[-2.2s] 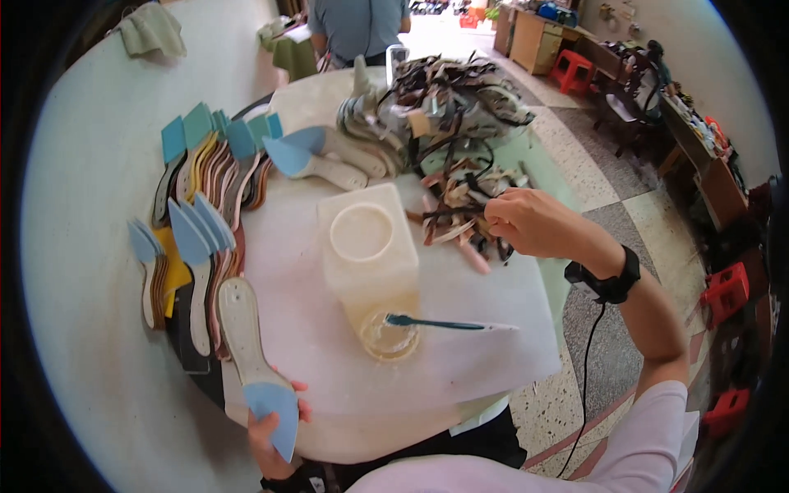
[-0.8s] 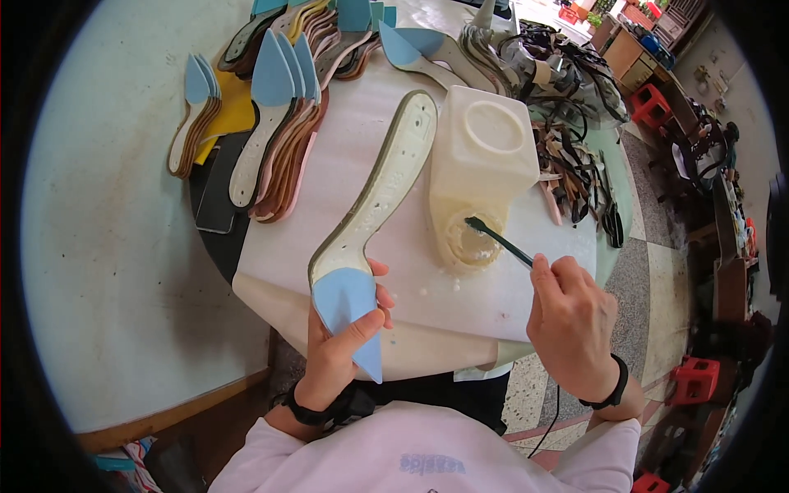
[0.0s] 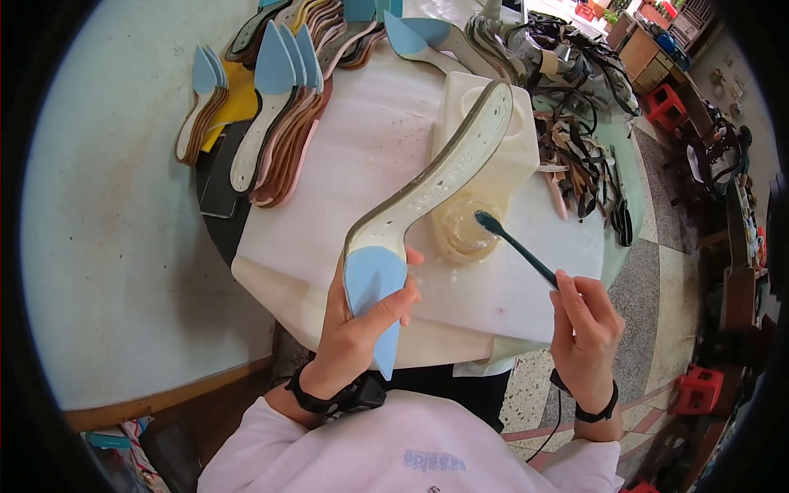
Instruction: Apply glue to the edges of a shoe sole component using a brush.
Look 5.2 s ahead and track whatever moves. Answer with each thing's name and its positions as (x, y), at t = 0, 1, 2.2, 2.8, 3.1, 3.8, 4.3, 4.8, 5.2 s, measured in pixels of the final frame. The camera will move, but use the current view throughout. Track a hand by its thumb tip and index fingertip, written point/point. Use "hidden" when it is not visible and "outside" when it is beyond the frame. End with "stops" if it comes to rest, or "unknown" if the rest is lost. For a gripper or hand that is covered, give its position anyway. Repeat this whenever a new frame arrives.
shoe insole with light blue toe: (401, 212) (447, 202) (487, 184) (468, 179) (465, 177) (477, 185) (474, 186) (485, 190) (485, 192)
teal toothbrush: (528, 255) (557, 265) (558, 235) (530, 236) (528, 238) (513, 259) (530, 255) (530, 260) (540, 268)
left hand: (410, 292)/(401, 250) (416, 267)/(410, 210) (429, 207)/(469, 156) (407, 204)/(445, 153) (406, 202)/(446, 151) (413, 206)/(448, 158) (410, 207)/(447, 156) (423, 210)/(452, 160) (428, 209)/(453, 162)
right hand: (558, 300)/(558, 279) (577, 308)/(584, 287) (585, 285)/(591, 261) (559, 287)/(566, 260) (552, 291)/(561, 266) (529, 312)/(542, 291) (539, 305)/(552, 284) (541, 305)/(554, 284) (542, 313)/(555, 293)

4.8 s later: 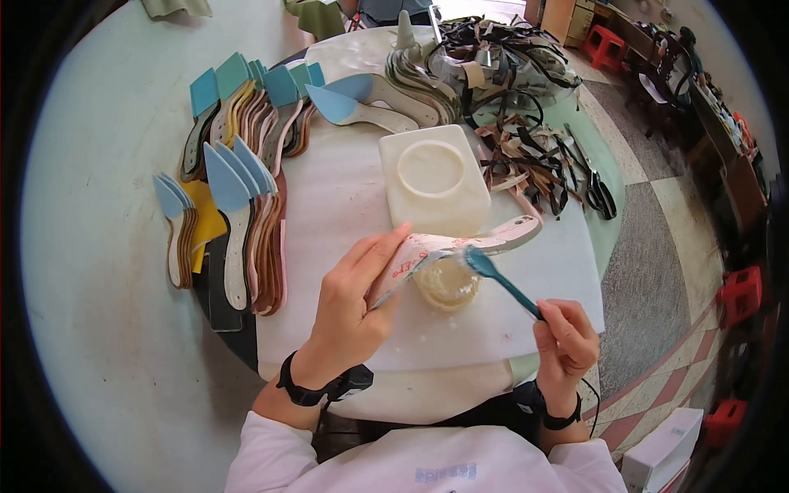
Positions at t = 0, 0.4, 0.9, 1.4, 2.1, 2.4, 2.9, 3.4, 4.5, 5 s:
shoe insole with light blue toe: (446, 245) (448, 246) (446, 246) (451, 253) (455, 254) (451, 255) (452, 252) (452, 256) (455, 256) (454, 270)
teal toothbrush: (512, 290) (524, 291) (534, 290) (528, 292) (491, 298) (537, 289) (538, 275) (538, 279) (538, 278) (538, 296)
left hand: (397, 283)/(407, 230) (402, 281)/(409, 230) (396, 284)/(406, 230) (404, 284)/(410, 239) (406, 283)/(410, 238) (402, 289)/(410, 242) (399, 285)/(409, 235) (398, 289)/(408, 239) (404, 287)/(410, 240) (393, 299)/(396, 256)
right hand: (538, 322)/(542, 301) (543, 326)/(548, 307) (550, 329)/(557, 309) (546, 331)/(554, 310) (522, 332)/(528, 312) (551, 328)/(560, 308) (542, 313)/(546, 292) (542, 309)/(539, 292) (545, 312)/(535, 302) (542, 322)/(535, 307)

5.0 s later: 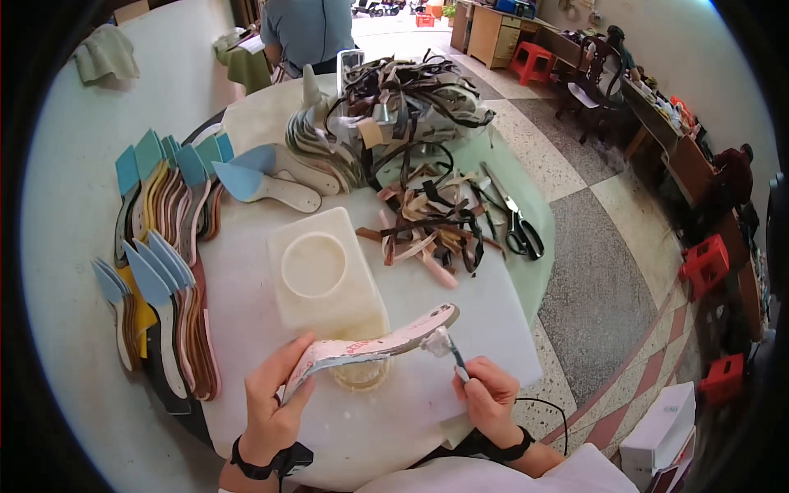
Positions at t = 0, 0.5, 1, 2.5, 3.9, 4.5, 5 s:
shoe insole with light blue toe: (362, 350) (348, 342) (320, 370) (327, 394) (328, 393) (322, 392) (293, 394)
teal toothbrush: (457, 357) (440, 341) (427, 348) (430, 368) (451, 353) (441, 365) (443, 353)
left hand: (308, 384)/(303, 345) (300, 382)/(296, 337) (288, 417)/(282, 377) (309, 435)/(282, 403) (308, 435)/(279, 404) (302, 436)/(276, 405) (273, 439)/(252, 409)
right hand: (466, 382)/(457, 368) (459, 372)/(450, 362) (450, 376)/(440, 364) (462, 395)/(458, 382) (487, 387)/(484, 374) (477, 399)/(473, 386) (485, 381)/(482, 369)

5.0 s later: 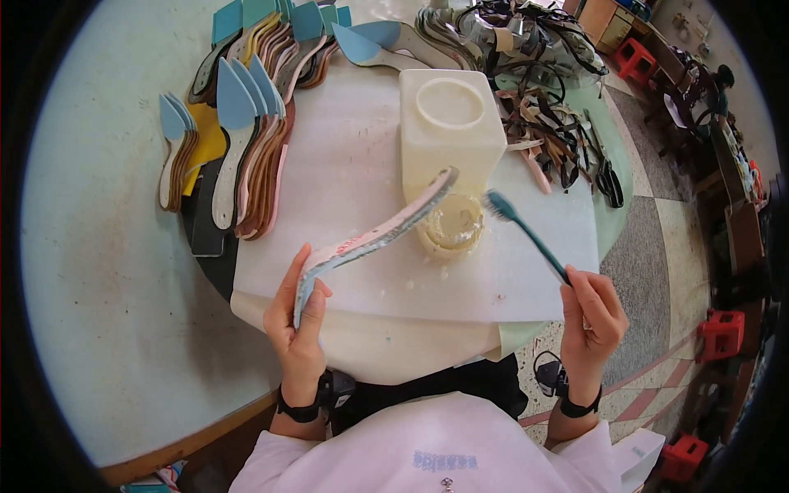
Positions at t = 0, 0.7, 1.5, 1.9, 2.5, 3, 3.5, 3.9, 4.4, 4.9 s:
shoe insole with light blue toe: (364, 243) (365, 259) (359, 258) (357, 270) (363, 273) (365, 271) (361, 268) (359, 266) (362, 262) (366, 258)
teal toothbrush: (538, 243) (493, 235) (511, 258) (535, 249) (537, 246) (525, 250) (509, 262) (504, 260) (502, 256) (487, 268)
left hand: (319, 290)/(306, 251) (313, 304)/(300, 267) (312, 297)/(303, 258) (310, 303)/(302, 260) stops
right hand: (565, 289)/(570, 270) (530, 276)/(527, 258) (550, 296)/(551, 279) (565, 298)/(571, 279) (566, 297)/(571, 279) (559, 296)/(567, 276) (547, 302)/(559, 282) (540, 308)/(550, 287) (536, 303)/(547, 283) (527, 313)/(537, 292)

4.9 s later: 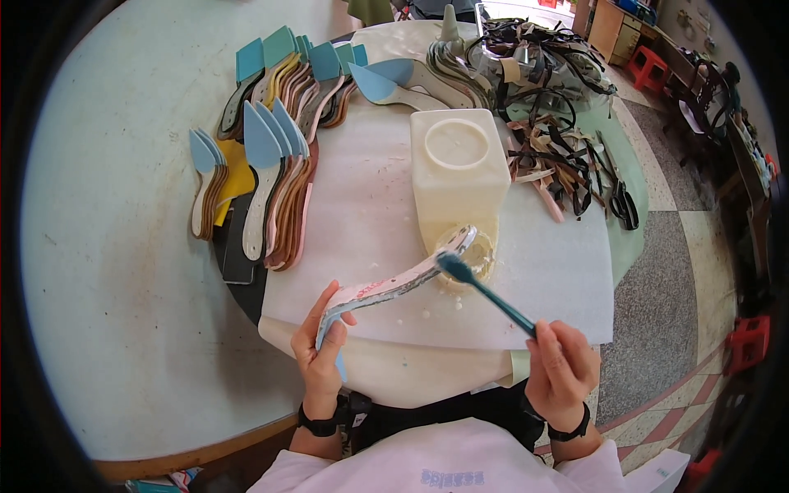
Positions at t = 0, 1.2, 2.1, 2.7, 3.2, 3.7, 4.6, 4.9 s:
shoe insole with light blue toe: (385, 290) (391, 290) (387, 285) (384, 283) (359, 271) (382, 281) (429, 284) (428, 284)
teal toothbrush: (496, 299) (501, 294) (462, 324) (501, 294) (545, 274) (496, 307) (503, 329) (505, 323)
left hand: (341, 322)/(333, 285) (346, 327)/(333, 288) (346, 323)/(332, 290) (342, 323)/(328, 290) (341, 336)/(355, 299) (352, 340)/(385, 337) (383, 341)/(415, 351) (384, 338)/(417, 347)
right hand: (535, 341)/(542, 321) (526, 340)/(536, 323) (501, 358)/(505, 342) (529, 340)/(535, 323) (559, 328)/(566, 307) (522, 331)/(518, 319) (525, 337)/(522, 324) (527, 329)/(524, 316)

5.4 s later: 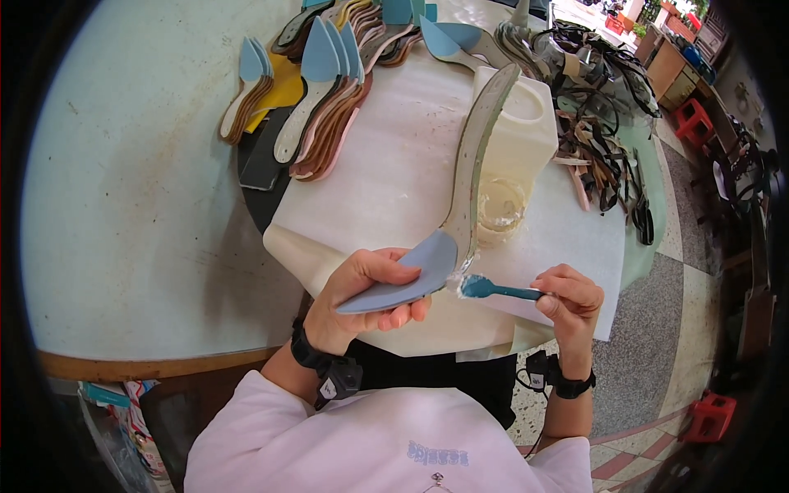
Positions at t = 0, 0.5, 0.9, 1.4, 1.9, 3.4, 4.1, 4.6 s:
shoe insole with light blue toe: (461, 214) (464, 216) (469, 222) (471, 222) (472, 222) (400, 200) (404, 218) (411, 220)
teal toothbrush: (512, 292) (524, 282) (533, 258) (534, 266) (531, 274) (530, 218) (535, 230) (581, 202)
left hand: (402, 262)/(436, 276) (401, 264)/(436, 281) (406, 274)/(437, 287) (407, 278)/(440, 289) (407, 280)/(436, 291) (363, 278)/(392, 255) (344, 284)/(381, 269) (353, 285)/(387, 278)
right hand: (533, 303)/(535, 287) (540, 292)/(540, 277) (548, 277)/(547, 262) (551, 285)/(558, 266) (548, 290)/(552, 274) (556, 245)/(566, 253) (567, 264)/(572, 262) (609, 257)/(613, 239)

